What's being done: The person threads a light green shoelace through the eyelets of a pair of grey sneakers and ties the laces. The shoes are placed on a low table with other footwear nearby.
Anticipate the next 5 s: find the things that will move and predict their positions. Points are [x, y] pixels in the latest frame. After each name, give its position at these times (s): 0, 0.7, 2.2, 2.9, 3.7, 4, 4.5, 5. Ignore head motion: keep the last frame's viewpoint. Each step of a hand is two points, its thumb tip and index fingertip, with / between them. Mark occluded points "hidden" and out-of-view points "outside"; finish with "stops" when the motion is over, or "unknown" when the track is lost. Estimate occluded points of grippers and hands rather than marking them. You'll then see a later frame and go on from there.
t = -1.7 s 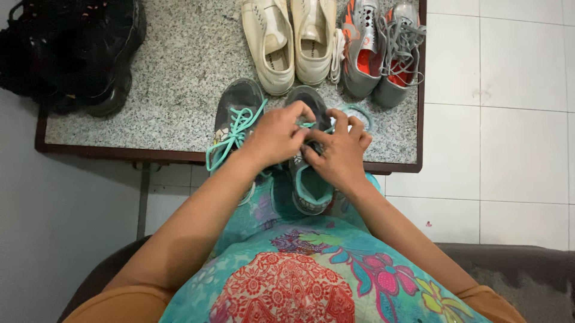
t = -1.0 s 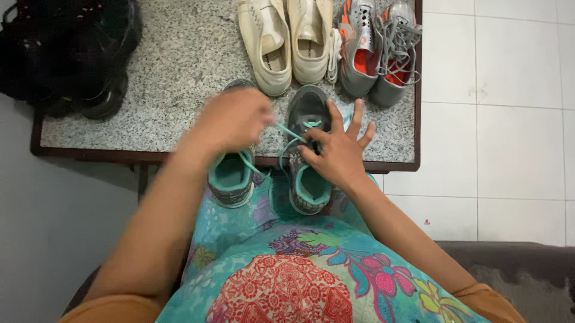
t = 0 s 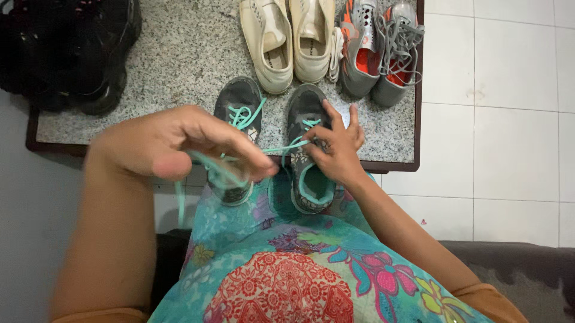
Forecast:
light green shoelace: [279, 150] [303, 137] [316, 129] [319, 135] [309, 126] stops
left hand: [199, 150]/[242, 155] [293, 124]/[283, 131] [318, 123]/[323, 116] [314, 133]/[316, 131] [324, 159]/[323, 154] [313, 149]/[306, 148] [316, 145]/[312, 143] [317, 144]/[311, 142]
right hand: [304, 151]/[305, 142] [325, 147]/[322, 136] [339, 125]/[336, 120] [324, 140]/[331, 129] [330, 147]/[321, 144] stops

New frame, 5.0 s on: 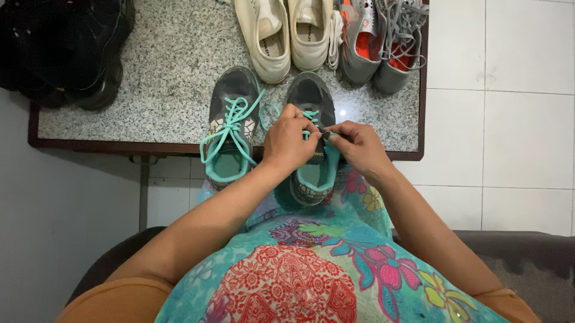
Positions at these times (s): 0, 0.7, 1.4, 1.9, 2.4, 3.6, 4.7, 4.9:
right hand: [331, 140]/[325, 134] [334, 137]/[324, 135] [329, 143]/[327, 138] [318, 161]/[319, 146] [323, 164]/[323, 150] [328, 136]/[321, 130] [324, 132]/[320, 128] [322, 132]/[320, 129]

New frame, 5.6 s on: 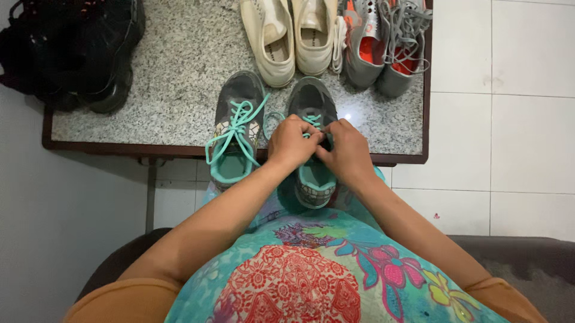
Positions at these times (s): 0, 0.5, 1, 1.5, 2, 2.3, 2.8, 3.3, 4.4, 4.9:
light green shoelace: [312, 124] [313, 122] [309, 130] [314, 133] [335, 133] [316, 132] [333, 128] [312, 128] stops
left hand: [319, 137]/[315, 137] [317, 138]/[312, 137] [308, 140]/[306, 122] [321, 142]/[319, 128] [316, 146]/[319, 129] [317, 144]/[319, 129] [318, 147]/[314, 121] [303, 146]/[300, 141] [296, 147]/[296, 143] [296, 145]/[297, 142]
right hand: [316, 148]/[326, 134] [317, 145]/[323, 134] [315, 138]/[323, 130] [328, 127]/[326, 130] [433, 73]/[420, 66] [328, 141]/[335, 141] [420, 88]/[418, 91] [314, 146]/[312, 141] [305, 148]/[309, 148] [302, 155]/[307, 152]

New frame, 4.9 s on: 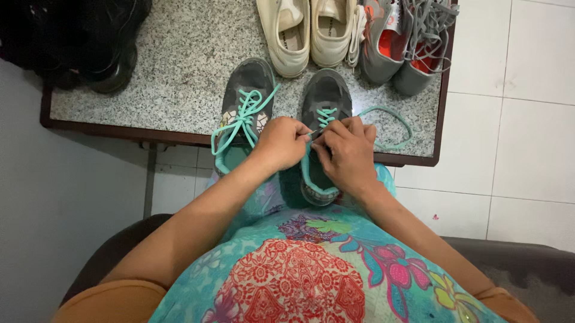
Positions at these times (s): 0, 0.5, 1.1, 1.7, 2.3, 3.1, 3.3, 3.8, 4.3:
light green shoelace: [325, 118] [324, 119] [322, 119] [322, 119] [317, 121] [325, 118] [319, 120] [310, 131] [307, 149]
left hand: [307, 138]/[308, 135] [307, 138]/[309, 135] [313, 137]/[314, 139] [312, 138]/[313, 139] [272, 66]/[280, 74] [315, 140]/[309, 134] [292, 108]/[296, 110] [253, 123]/[253, 130] [288, 135]/[296, 128]
right hand: [315, 148]/[321, 145] [315, 141]/[321, 140] [323, 138]/[324, 137] [318, 146]/[324, 140] [327, 140]/[321, 131] [330, 136]/[324, 133] [328, 134]/[324, 131] [329, 134]/[321, 131] [315, 129]/[317, 122]

